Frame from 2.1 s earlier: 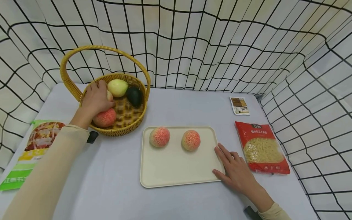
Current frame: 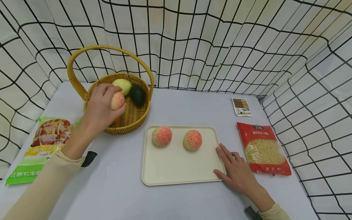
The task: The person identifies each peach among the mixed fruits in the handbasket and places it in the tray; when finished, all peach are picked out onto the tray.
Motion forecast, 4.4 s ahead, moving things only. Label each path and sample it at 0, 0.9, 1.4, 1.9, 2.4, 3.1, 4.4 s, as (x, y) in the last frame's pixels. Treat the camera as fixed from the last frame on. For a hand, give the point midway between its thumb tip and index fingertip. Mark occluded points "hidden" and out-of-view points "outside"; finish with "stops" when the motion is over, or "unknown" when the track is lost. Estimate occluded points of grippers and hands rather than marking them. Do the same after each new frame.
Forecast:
pale yellow peach with pink blush: (114, 101) (132, 115) (142, 126) (151, 135) (157, 141) (163, 148) (167, 157)
left hand: (116, 98) (135, 113) (145, 124) (154, 134) (160, 139) (166, 147) (171, 157)

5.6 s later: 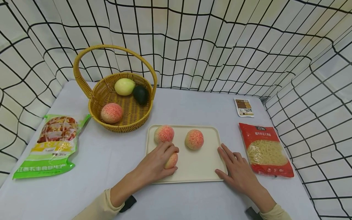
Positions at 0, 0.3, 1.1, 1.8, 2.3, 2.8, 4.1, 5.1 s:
pale yellow peach with pink blush: (167, 159) (168, 160) (170, 162) (174, 166) stops
left hand: (170, 160) (171, 161) (172, 162) (161, 148) (141, 128) (122, 111) (112, 107) (115, 109)

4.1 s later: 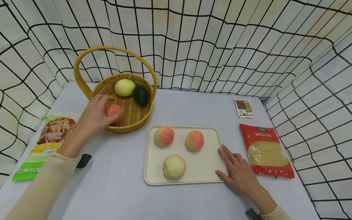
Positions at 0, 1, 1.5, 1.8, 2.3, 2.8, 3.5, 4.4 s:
left hand: (112, 107) (115, 110) (117, 112) (117, 113) (118, 113) (118, 113) (118, 109) (118, 107)

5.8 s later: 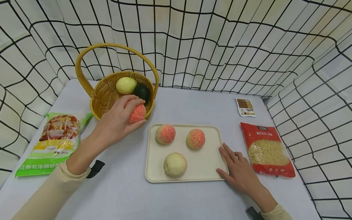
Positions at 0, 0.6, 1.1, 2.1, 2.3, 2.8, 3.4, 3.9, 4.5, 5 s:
pink-red speckled peach: (135, 113) (142, 117) (151, 121) (172, 134) (178, 138) (193, 148) (200, 157) (202, 161) stops
left hand: (138, 113) (146, 117) (154, 123) (175, 137) (181, 141) (195, 152) (202, 162) (203, 165) (204, 167) (203, 168)

